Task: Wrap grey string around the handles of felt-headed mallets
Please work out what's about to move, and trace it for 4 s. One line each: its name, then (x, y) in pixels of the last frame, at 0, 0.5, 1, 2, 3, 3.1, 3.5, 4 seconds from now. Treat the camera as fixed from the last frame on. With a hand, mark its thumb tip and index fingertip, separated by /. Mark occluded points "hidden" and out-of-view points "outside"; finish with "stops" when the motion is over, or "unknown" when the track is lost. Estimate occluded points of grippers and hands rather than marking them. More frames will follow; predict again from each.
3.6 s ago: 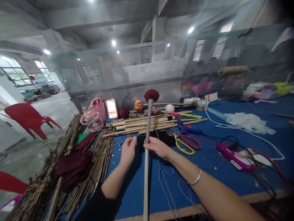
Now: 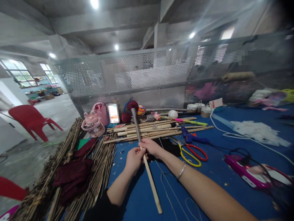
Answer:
maroon felt-headed mallet with partly wrapped handle: (141, 146) (142, 148) (156, 139) (152, 138) (149, 151) (148, 151) (148, 152) (150, 149)
grey string: (163, 173) (161, 175) (171, 171) (168, 172) (168, 178) stops
mallet with multicolored ball head: (142, 110) (142, 110) (142, 110) (132, 118) stops
left hand: (147, 148)/(146, 152) (147, 149)/(147, 153) (142, 130)/(141, 128) (134, 123)/(130, 113) (156, 157)/(152, 158) (154, 160)/(151, 162) (115, 163)/(111, 166) (156, 155)/(151, 155)
right hand: (138, 144)/(142, 148) (140, 144)/(143, 147) (153, 134)/(154, 139) (151, 136)/(151, 141) (144, 144)/(147, 150) (144, 146)/(148, 151) (145, 146)/(149, 151) (146, 146)/(149, 151)

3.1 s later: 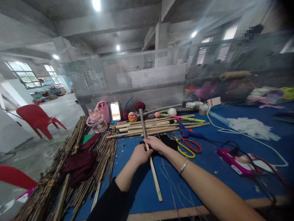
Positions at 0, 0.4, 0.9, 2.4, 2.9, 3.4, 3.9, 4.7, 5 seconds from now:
grey string: (164, 167) (164, 167) (164, 166) (163, 163) (163, 164) (163, 163) (162, 162) stops
left hand: (152, 151)/(150, 153) (117, 154)/(113, 157) (154, 147)/(149, 148) (153, 148)/(152, 150) (153, 150)/(151, 153) (154, 150)/(151, 154) (153, 150)/(150, 152) (152, 149)/(150, 151) (152, 147)/(152, 152)

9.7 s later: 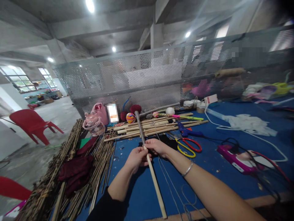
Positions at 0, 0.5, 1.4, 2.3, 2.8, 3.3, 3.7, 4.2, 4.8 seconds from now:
maroon felt-headed mallet with partly wrapped handle: (145, 147) (144, 148) (144, 148) (142, 148) (135, 148) stops
grey string: (161, 162) (161, 164) (161, 163) (161, 166) (157, 177) (153, 191) (152, 181) (149, 189) (149, 197)
left hand: (150, 149)/(148, 152) (151, 152)/(148, 154) (150, 151)/(151, 152) (147, 147)/(145, 150) (137, 143)/(138, 148) stops

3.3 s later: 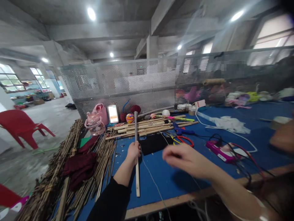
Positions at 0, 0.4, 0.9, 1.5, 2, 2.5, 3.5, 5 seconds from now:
grey string: (154, 181) (152, 175) (151, 176) (154, 178) (150, 173) (145, 158) (145, 158) (149, 166)
maroon felt-headed mallet with fully wrapped grey handle: (148, 113) (148, 113) (148, 113) (148, 113) (149, 120) (149, 114) stops
right hand: (166, 153)/(164, 153) (162, 137)/(164, 137) (171, 133)/(169, 136) (202, 160)/(200, 160) (156, 124)/(155, 120) (153, 115)/(153, 113) unknown

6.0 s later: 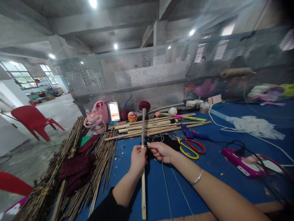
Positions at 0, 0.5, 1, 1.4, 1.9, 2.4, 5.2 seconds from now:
maroon felt-headed mallet with partly wrapped handle: (143, 147) (147, 148) (147, 148) (146, 149) (150, 147) (151, 148) (148, 151)
grey string: (164, 173) (166, 177) (166, 173) (165, 175) (167, 173) (166, 172) (165, 160)
left hand: (146, 145)/(144, 149) (149, 145)/(152, 151) (148, 149)/(151, 152) (147, 146)/(150, 152) (156, 152)/(152, 153) (157, 155)/(156, 155) (152, 155)/(152, 153)
right hand: (148, 144)/(152, 148) (147, 145)/(150, 147) (146, 147)/(150, 152) (146, 147)/(149, 151) (149, 144)/(150, 148) (148, 147)/(149, 149) outside/(93, 218)

